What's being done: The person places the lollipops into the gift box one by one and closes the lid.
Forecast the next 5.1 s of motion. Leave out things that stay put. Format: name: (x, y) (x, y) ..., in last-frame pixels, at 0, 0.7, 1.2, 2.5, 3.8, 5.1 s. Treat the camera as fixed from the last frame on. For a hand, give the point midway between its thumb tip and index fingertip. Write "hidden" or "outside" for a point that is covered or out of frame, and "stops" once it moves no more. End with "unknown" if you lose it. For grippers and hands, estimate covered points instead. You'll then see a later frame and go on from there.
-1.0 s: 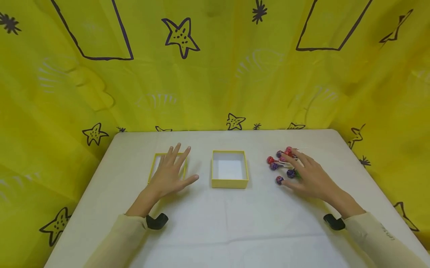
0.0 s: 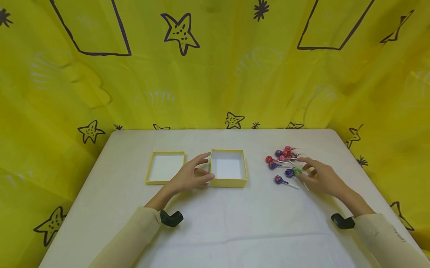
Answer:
green lollipop: (298, 172) (297, 172) (297, 173) (291, 161) (238, 146) (219, 174)
right hand: (300, 168) (299, 172) (300, 173) (294, 162) (241, 149) (222, 176)

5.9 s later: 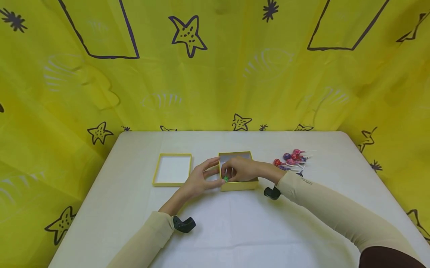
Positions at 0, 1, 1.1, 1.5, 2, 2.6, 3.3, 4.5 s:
purple and red lollipop: (287, 184) (287, 184) (287, 184) (287, 184) (287, 184) (287, 184) (287, 182) (286, 173)
right hand: (229, 181) (239, 168) (242, 167) (263, 163) (285, 169) (287, 182) (288, 186) (288, 177)

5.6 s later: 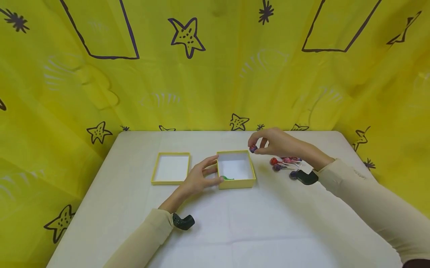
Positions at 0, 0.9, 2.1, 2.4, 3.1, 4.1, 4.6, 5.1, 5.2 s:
purple and red lollipop: (253, 148) (229, 162) (223, 172) stops
right hand: (255, 152) (231, 165) (225, 174) (224, 175) (224, 175) (242, 163) (250, 158) (261, 153) (264, 154)

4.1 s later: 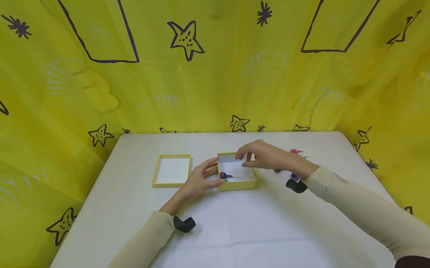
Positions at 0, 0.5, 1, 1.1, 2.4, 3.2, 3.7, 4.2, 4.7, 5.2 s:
red lollipop: (274, 161) (274, 161) (274, 161) (274, 161) (274, 161) (273, 161) (273, 161) (273, 158) (276, 150) (272, 138)
right hand: (243, 164) (250, 159) (261, 155) (264, 155) (276, 164) (275, 164) (275, 164) (276, 161) (278, 153) (275, 141)

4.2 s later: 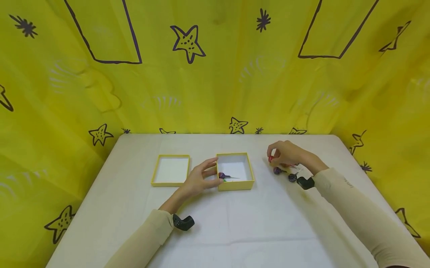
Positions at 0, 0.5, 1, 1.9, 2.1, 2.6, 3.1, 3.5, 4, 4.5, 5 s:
red lollipop: (271, 159) (273, 150) (270, 139) (252, 141) (247, 144) (234, 155) (228, 162) (225, 167) stops
right hand: (273, 162) (276, 154) (273, 142) (255, 143) (251, 146) (237, 157) (231, 165) (228, 170) (225, 171) stops

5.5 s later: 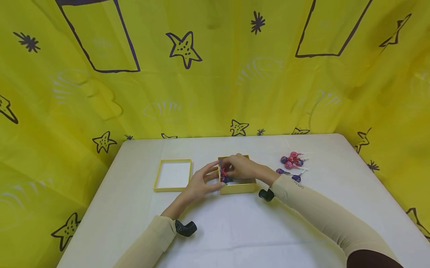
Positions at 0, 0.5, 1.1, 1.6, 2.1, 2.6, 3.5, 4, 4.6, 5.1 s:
purple lollipop: (280, 171) (280, 171) (280, 171) (280, 171) (280, 171) (280, 171) (279, 171) (279, 172) (276, 165) (270, 153)
right hand: (225, 174) (231, 168) (250, 156) (271, 158) (282, 166) (283, 173) (282, 174) (282, 174) (280, 168) (273, 156)

